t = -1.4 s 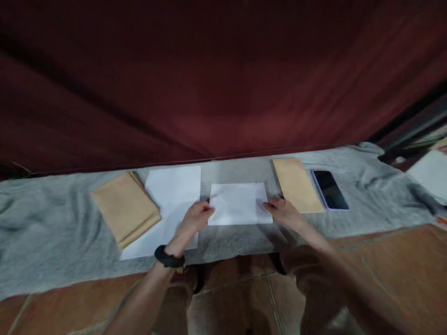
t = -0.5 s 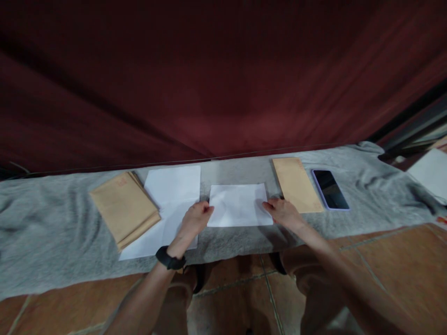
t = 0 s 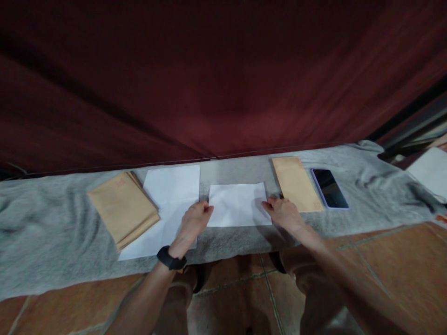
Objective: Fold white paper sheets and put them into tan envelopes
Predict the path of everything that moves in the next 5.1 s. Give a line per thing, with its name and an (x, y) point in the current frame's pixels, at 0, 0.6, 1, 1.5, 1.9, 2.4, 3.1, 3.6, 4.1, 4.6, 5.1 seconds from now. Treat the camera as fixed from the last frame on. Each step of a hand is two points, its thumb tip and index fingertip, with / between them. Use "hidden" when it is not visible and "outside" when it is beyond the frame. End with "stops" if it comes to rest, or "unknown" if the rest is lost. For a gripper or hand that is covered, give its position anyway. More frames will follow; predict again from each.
left hand: (211, 208)/(209, 216) (211, 208)/(210, 214) (211, 208)/(209, 213) (212, 207)/(209, 202) (243, 208)/(242, 193) (234, 203)/(230, 188) (231, 204)/(231, 189) (228, 202)/(224, 188) (242, 206)/(241, 190) (233, 204)/(228, 189) (226, 204)/(221, 190)
right hand: (264, 204)/(268, 207) (252, 205)/(250, 186) (242, 211)/(243, 194) (240, 212)/(240, 196) (245, 211)/(240, 196) (249, 207)/(249, 191) (234, 204)/(235, 189) (241, 202)/(242, 187) (247, 201)/(247, 187) (250, 200)/(252, 186) (251, 201)/(253, 184)

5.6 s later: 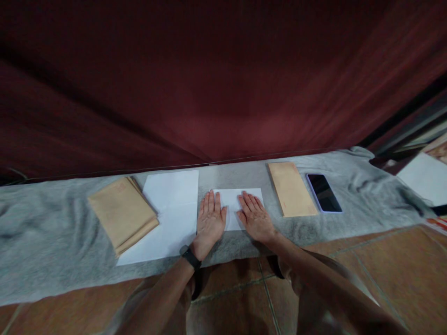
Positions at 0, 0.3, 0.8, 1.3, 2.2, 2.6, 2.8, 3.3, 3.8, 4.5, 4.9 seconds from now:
folded white paper sheet: (236, 209) (236, 210) (235, 208) (241, 184) (237, 211) stops
left hand: (224, 209)/(218, 194) (218, 208)/(211, 194) (218, 206)/(217, 201) (211, 188)/(221, 188) (219, 212)/(217, 196) unknown
right hand: (239, 214)/(239, 197) (246, 210)/(251, 193) (247, 208)/(252, 192) (248, 201)/(244, 187) (272, 193)/(273, 187) (241, 209)/(235, 196) (236, 212)/(234, 197) (238, 210)/(237, 197) (242, 215)/(236, 198) (246, 207)/(246, 193) (252, 206)/(255, 192)

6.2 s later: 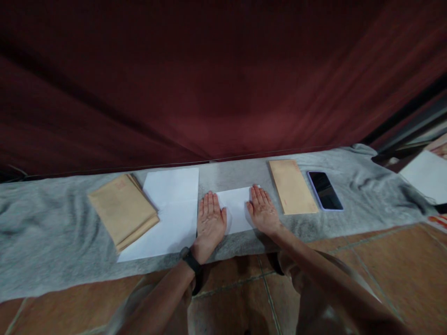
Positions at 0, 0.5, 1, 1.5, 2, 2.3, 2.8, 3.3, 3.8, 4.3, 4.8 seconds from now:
left hand: (223, 210)/(216, 195) (242, 214)/(239, 196) (232, 212)/(232, 196) (226, 211)/(221, 195) (223, 211)/(214, 194) (222, 210)/(214, 195) (234, 213)/(233, 197) (229, 211)/(222, 196) (218, 203)/(215, 191) (214, 203)/(204, 189) (220, 207)/(218, 205)
right hand: (249, 203)/(252, 189) (250, 204)/(253, 189) (236, 210)/(234, 196) (244, 207)/(245, 191) (250, 207)/(255, 190) (243, 210)/(243, 193) (240, 213)/(238, 197) (244, 212)/(245, 195) (249, 210)/(252, 193) (248, 207)/(253, 192) (249, 206)/(252, 190)

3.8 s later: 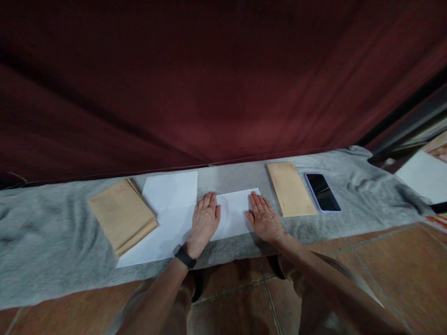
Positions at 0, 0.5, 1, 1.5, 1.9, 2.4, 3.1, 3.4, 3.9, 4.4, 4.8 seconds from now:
left hand: (217, 207)/(215, 194) (213, 207)/(203, 193) (219, 211)/(217, 209) (223, 209)/(223, 203) (221, 206)/(220, 202) (223, 214)/(223, 209) (221, 222)/(219, 212) (224, 226)/(220, 218) (221, 228)/(216, 220) (220, 229)/(217, 222) (234, 213)/(233, 201)
right hand: (248, 213)/(250, 196) (247, 210)/(252, 195) (248, 209)/(251, 192) (248, 201)/(248, 186) (243, 198)/(241, 198) (250, 196)/(249, 198) (233, 215)/(231, 200) (237, 210)/(234, 196) stops

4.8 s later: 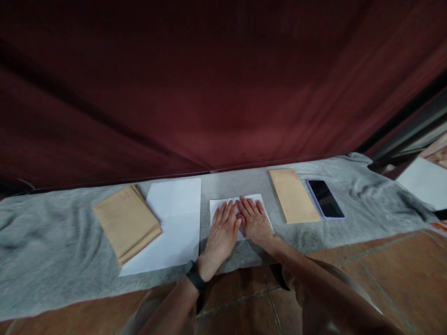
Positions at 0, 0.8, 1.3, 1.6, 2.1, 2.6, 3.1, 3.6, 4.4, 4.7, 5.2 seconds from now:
left hand: (238, 220)/(236, 207) (237, 217)/(231, 202) (238, 218)/(233, 203) (235, 218)/(236, 204) (233, 217)/(227, 203) (234, 219)/(235, 203) (228, 219)/(222, 204) (243, 225)/(243, 208) (227, 220)/(222, 205) (227, 220)/(220, 206) (232, 224)/(234, 208)
right hand: (241, 217)/(237, 203) (246, 214)/(245, 201) (248, 213)/(251, 200) (242, 216)/(240, 203) (253, 213)/(255, 199) (240, 215)/(236, 203) (248, 214)/(249, 199) (249, 214)/(250, 200) (252, 215)/(253, 201) (254, 211)/(252, 198) (240, 219)/(236, 206)

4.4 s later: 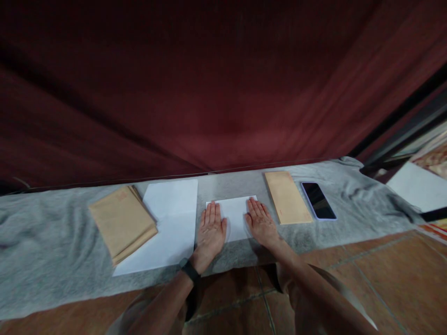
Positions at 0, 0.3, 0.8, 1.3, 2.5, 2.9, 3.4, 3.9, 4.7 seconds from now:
folded white paper sheet: (235, 219) (234, 219) (234, 220) (235, 220) (234, 219) (234, 218) (223, 197) (236, 228) (234, 223)
left hand: (223, 221)/(218, 206) (223, 221)/(216, 206) (227, 224)/(230, 209) (232, 217)/(233, 204) (215, 218)/(207, 206) (220, 221)/(217, 215) (214, 222)/(224, 208) (233, 256)/(247, 248) (224, 245)/(229, 246)
right hand: (248, 216)/(249, 202) (249, 212)/(248, 199) (236, 220)/(232, 207) (238, 216)/(235, 203) (248, 211)/(249, 199) (248, 210)/(250, 198) (260, 197)/(265, 182) (246, 216)/(238, 205) (251, 224)/(240, 218)

